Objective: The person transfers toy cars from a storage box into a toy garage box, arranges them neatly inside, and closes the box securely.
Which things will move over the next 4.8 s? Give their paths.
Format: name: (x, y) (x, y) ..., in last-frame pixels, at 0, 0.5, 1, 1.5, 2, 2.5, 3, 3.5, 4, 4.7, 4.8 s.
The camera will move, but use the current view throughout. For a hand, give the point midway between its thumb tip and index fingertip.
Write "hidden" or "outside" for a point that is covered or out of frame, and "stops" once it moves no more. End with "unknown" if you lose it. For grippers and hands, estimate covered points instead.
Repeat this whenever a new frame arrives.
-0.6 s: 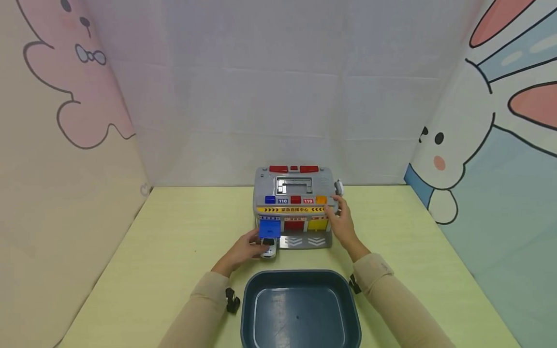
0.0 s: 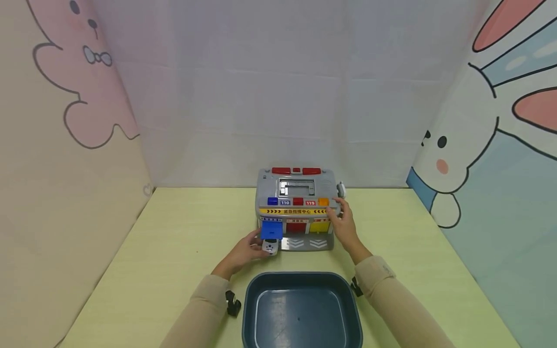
left hand: (266, 241) (265, 239) (263, 233) (263, 230) (263, 229) (261, 225) (256, 223) (255, 211) (264, 208) stops

